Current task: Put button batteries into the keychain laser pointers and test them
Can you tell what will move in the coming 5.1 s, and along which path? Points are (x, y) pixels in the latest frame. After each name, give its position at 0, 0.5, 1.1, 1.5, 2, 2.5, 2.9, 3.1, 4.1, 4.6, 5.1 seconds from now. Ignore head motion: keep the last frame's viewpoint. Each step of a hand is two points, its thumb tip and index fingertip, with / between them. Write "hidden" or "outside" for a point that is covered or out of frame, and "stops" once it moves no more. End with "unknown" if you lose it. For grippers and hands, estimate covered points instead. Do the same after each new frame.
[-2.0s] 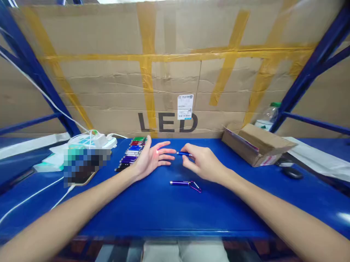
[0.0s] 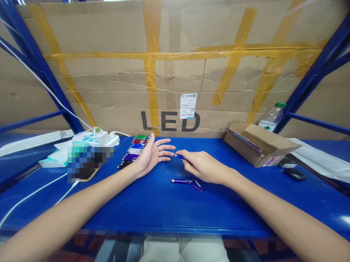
blue keychain laser pointer: (182, 157) (181, 159) (181, 160) (181, 160) (181, 160) (181, 160) (179, 174) (180, 175) (201, 145) (205, 139) (204, 138)
blue-purple keychain laser pointer: (182, 182) (182, 182) (182, 182) (182, 182) (182, 182) (182, 182) (182, 182) (182, 182) (201, 147) (205, 141) (204, 140)
right hand: (184, 162)/(176, 159) (183, 163)/(177, 162) (184, 165)/(180, 165) (184, 164)/(179, 164) (184, 164)/(178, 162) (183, 164)/(176, 159) (181, 177)/(180, 176) (181, 178)/(181, 177) (202, 147)/(200, 146) (206, 141)/(204, 140) (208, 141)/(203, 138)

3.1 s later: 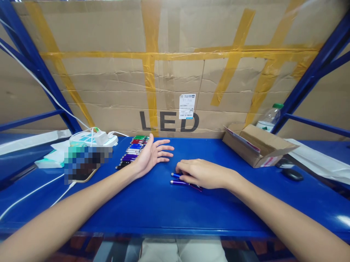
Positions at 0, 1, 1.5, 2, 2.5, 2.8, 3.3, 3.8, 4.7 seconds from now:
blue keychain laser pointer: (178, 175) (199, 146) (203, 140) stops
blue-purple keychain laser pointer: (180, 183) (199, 148) (203, 141) stops
left hand: (152, 131)/(171, 141) (155, 133)/(172, 142) (157, 134)/(173, 143) (159, 135)/(173, 144) (178, 156)/(180, 158) (169, 147)/(168, 153) (124, 165)/(126, 159) (123, 168)/(125, 163) (129, 180)/(130, 173)
right hand: (180, 178)/(180, 178) (200, 147)/(199, 147) (205, 141)/(202, 140) (206, 141)/(202, 138) stops

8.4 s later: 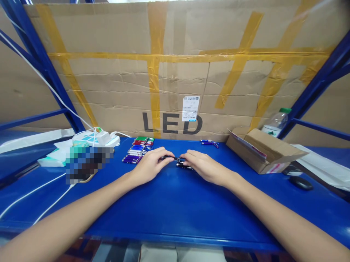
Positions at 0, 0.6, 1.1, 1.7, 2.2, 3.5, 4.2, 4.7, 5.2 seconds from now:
black keychain laser pointer: (171, 159) (170, 162) (172, 164) (172, 161) (171, 159) (174, 167) stops
black end cap with clip: hidden hidden (180, 158) (180, 154) (180, 153) (203, 176) hidden hidden hidden
left hand: (173, 158)/(175, 158) (174, 164)/(176, 162) (177, 169)/(175, 164) (178, 164)/(176, 162) (175, 164)/(178, 160) (177, 171)/(181, 168) (177, 169)/(179, 167) (178, 163)/(175, 174) (178, 162)/(173, 173)
right hand: (184, 163)/(179, 163) (184, 164)/(182, 165) (182, 160)/(181, 163) (181, 155)/(181, 164) (182, 156)/(179, 161) (193, 167)/(200, 169) (181, 165)/(187, 174) (180, 166)/(187, 175) (181, 165)/(183, 171)

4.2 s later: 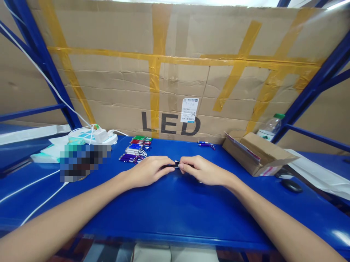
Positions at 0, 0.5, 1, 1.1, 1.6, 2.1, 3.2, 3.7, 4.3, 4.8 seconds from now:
black keychain laser pointer: (171, 166) (170, 165) (170, 165) (169, 162) (170, 163) (169, 165) (172, 177) (169, 171) stops
left hand: (174, 169)/(176, 168) (175, 163)/(172, 173) (175, 162)/(170, 173) (174, 163)/(172, 167) (175, 164)/(174, 171) (175, 167)/(175, 169) (177, 181)/(179, 179) (174, 174)/(175, 173) (172, 172)/(172, 170) (173, 173)/(172, 171)
right hand: (178, 165)/(184, 174) (178, 166)/(183, 175) (178, 165)/(180, 171) (177, 164)/(181, 170) (178, 165)/(184, 173) (187, 168)/(195, 174) (191, 164)/(199, 171) (188, 169)/(190, 171) (187, 164)/(190, 167) (187, 163)/(191, 165)

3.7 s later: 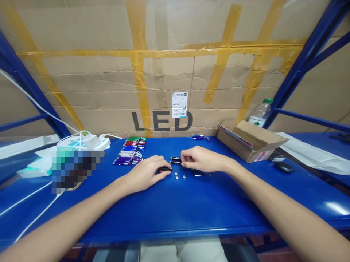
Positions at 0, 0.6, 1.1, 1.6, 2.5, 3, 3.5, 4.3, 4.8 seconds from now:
black keychain laser pointer: (165, 169) (162, 167) (162, 168) (162, 169) (162, 170) (163, 170) (163, 170) (163, 174) (163, 179)
left hand: (170, 171)/(171, 170) (168, 169)/(168, 167) (169, 170)/(168, 168) (169, 170)/(169, 169) (168, 172)/(167, 170) (168, 172)/(167, 170) (168, 171)/(167, 171) (160, 175)/(165, 174) (161, 180)/(166, 179)
right hand: (184, 165)/(186, 166) (183, 160)/(186, 162) (182, 158)/(187, 161) (182, 160)/(186, 162) (183, 159)/(186, 163) (183, 159)/(186, 162) (184, 161)/(185, 163) (177, 182)/(178, 179) (180, 183)/(180, 181)

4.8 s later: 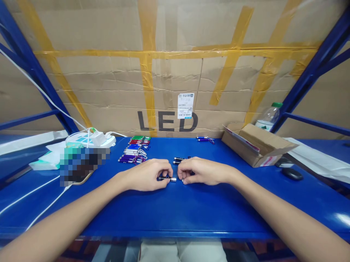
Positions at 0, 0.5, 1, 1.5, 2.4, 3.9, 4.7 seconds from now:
black keychain laser pointer: (167, 178) (168, 178) (168, 181) (167, 186) stops
black keychain laser pointer: (178, 163) (178, 163) (178, 163) (178, 163) (172, 166) (165, 153) (169, 156)
left hand: (165, 180)/(169, 179) (175, 178)/(174, 178) (176, 184)/(175, 181) (174, 170)/(173, 173) (175, 169)/(175, 162) (169, 154)/(170, 153) (173, 152)/(174, 161)
right hand: (184, 184)/(183, 182) (190, 160)/(195, 164) (192, 174)/(196, 175) (188, 160)/(191, 162) (180, 167)/(182, 167) (182, 152)/(179, 154) (182, 154)/(174, 148)

